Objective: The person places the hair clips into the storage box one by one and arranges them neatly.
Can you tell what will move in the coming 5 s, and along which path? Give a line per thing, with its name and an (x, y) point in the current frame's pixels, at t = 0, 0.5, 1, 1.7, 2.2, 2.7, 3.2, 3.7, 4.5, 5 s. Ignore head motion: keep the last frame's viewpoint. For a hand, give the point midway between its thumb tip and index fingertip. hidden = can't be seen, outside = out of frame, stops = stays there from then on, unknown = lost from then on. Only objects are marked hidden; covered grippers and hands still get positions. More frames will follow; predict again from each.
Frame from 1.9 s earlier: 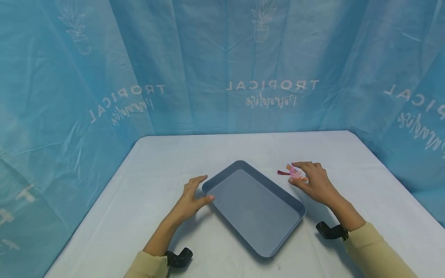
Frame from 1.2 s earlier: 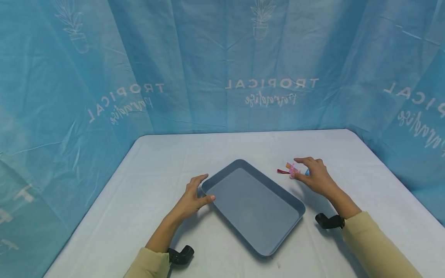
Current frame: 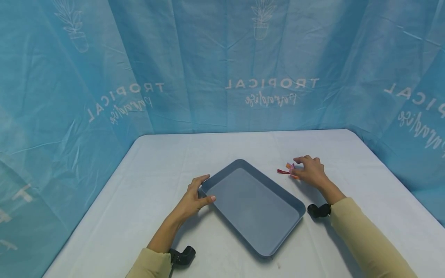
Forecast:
pink hair clip: (293, 168) (293, 168) (293, 168) (293, 168) (292, 168) (292, 167) (289, 167) (283, 162) (270, 159) (258, 163)
right hand: (287, 166) (287, 167) (286, 168) (286, 168) (286, 168) (285, 168) (284, 165) (278, 161) (264, 158) (252, 164)

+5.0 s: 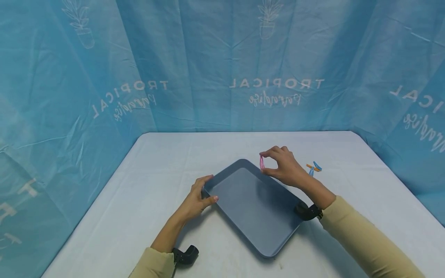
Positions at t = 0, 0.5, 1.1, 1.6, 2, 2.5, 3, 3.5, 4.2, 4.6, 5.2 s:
pink hair clip: (262, 163) (250, 173) (239, 187) (236, 199) (233, 204) (230, 210) stops
right hand: (255, 163) (242, 172) (232, 186) (229, 197) (227, 205) (224, 209) (222, 211) (223, 212) (223, 212) (224, 209) (237, 186)

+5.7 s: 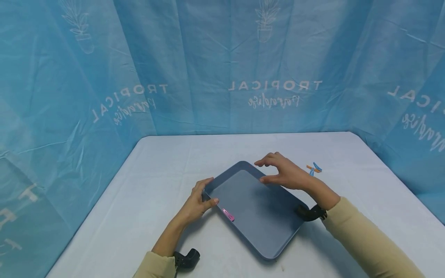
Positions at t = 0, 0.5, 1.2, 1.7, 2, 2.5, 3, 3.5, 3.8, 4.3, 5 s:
blue hair clip: (311, 173) (311, 173) (311, 173) (311, 173) (311, 173) (311, 174) (311, 173) (311, 173) (311, 173) (308, 169) (292, 161)
right hand: (253, 173) (268, 165) (293, 159) (304, 165) (305, 168) (306, 171) (306, 172) (305, 173) (306, 172) (302, 168) (286, 161)

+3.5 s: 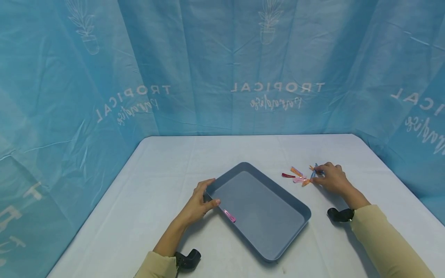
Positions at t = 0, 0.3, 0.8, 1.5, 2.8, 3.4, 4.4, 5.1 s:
blue hair clip: (313, 175) (313, 174) (310, 170) (294, 162) (252, 174) (241, 189) (234, 208) (234, 212)
right hand: (307, 175) (308, 174) (304, 169) (288, 163) (246, 173) (234, 189) (227, 207) (227, 211)

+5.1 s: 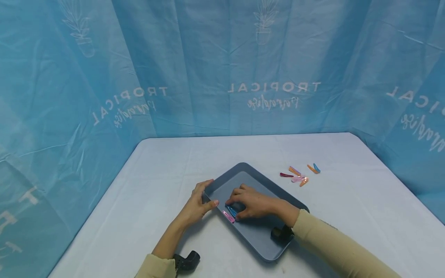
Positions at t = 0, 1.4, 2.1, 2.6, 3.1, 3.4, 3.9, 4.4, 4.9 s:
right hand: (226, 211) (225, 212) (226, 205) (233, 191) (248, 176) (257, 169) (276, 160) (294, 155) (305, 155)

